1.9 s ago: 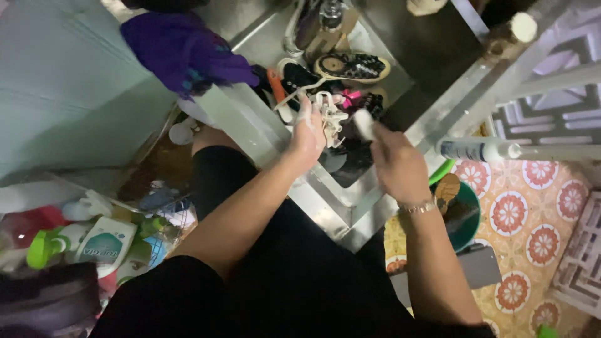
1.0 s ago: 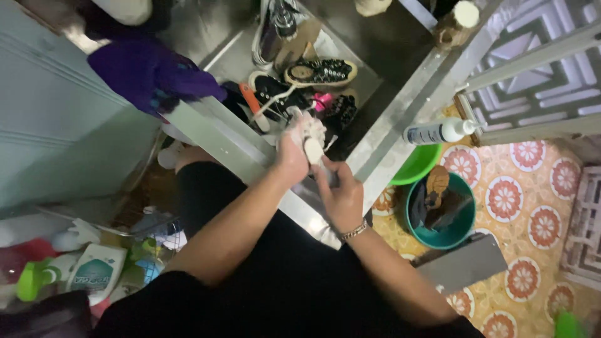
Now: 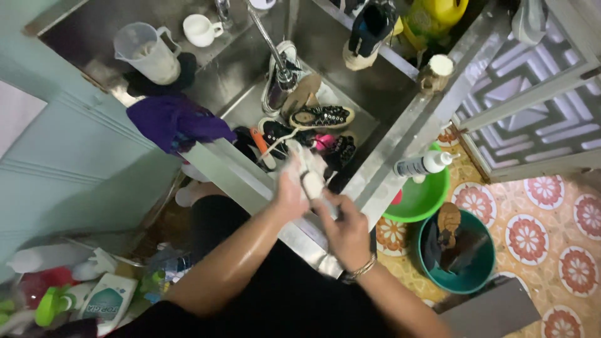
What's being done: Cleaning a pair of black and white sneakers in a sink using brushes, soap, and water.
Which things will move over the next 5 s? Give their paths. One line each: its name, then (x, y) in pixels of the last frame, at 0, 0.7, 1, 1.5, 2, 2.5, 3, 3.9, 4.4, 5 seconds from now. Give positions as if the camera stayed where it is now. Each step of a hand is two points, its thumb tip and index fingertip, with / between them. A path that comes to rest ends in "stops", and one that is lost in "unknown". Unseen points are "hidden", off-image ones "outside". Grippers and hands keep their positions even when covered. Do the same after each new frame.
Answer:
bunch of white shoelaces: (309, 163) (303, 173) (304, 175) (310, 171) (309, 176) (307, 183) (308, 177) (309, 178) (309, 183) (306, 182)
small white-headed scrub brush: (318, 192) (326, 181) (325, 185) (312, 194) (324, 185) (334, 183) (311, 203) (308, 205) (330, 183) (327, 187)
left hand: (294, 150)/(313, 157) (290, 149)/(308, 154) (290, 155)/(311, 160) (287, 155)/(311, 173) (283, 156)/(323, 163) (280, 154)/(318, 164) (281, 154)/(313, 164) (283, 155)/(311, 169) (286, 156)/(322, 170) (279, 156)/(311, 167)

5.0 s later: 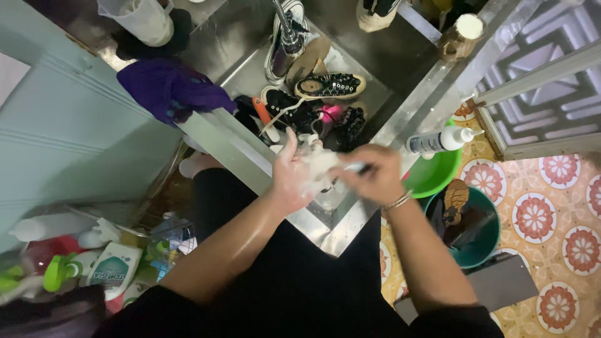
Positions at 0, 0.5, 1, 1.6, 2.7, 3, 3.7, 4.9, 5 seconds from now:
bunch of white shoelaces: (314, 158) (309, 157) (310, 153) (303, 152) (300, 130) (302, 138) (316, 147) (324, 150) (325, 142)
small white-headed scrub brush: (335, 164) (346, 156) (324, 179) (335, 168) (318, 173) (315, 174) (330, 160) (340, 139) (324, 167)
left hand: (284, 129)/(318, 142) (279, 130)/(310, 140) (281, 132)/(313, 138) (273, 133)/(305, 136) (305, 149)/(304, 128) (311, 134)/(300, 138) (312, 131)/(327, 136) (307, 128)/(337, 134) (303, 123)/(331, 132)
right hand: (332, 174)/(340, 160) (335, 174)/(343, 161) (329, 183)/(338, 169) (330, 178)/(340, 165) (320, 181)/(308, 175) (322, 178)/(323, 167) (332, 169)/(340, 161) (338, 161)/(346, 152) (334, 166)/(338, 160)

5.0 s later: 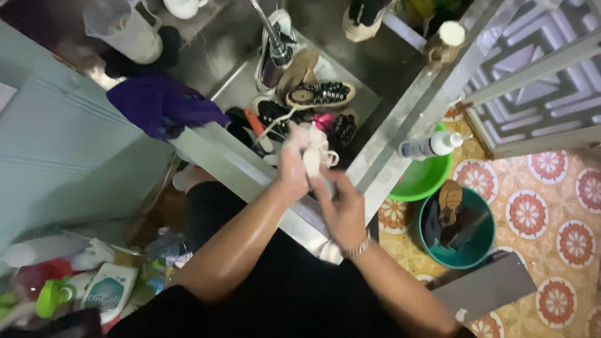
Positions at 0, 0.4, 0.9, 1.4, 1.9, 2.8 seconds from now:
bunch of white shoelaces: (316, 146) (310, 144) (311, 142) (309, 141) (338, 146) hidden
left hand: (294, 127)/(322, 136) (283, 125)/(313, 134) (286, 126)/(318, 131) (261, 124)/(304, 120) (284, 143)/(293, 141) (297, 130)/(325, 123)
right hand: (325, 169)/(330, 163) (319, 178)/(326, 167) (320, 165)/(328, 157) (325, 144)/(330, 119) (367, 114)/(349, 125) (304, 158)/(306, 122)

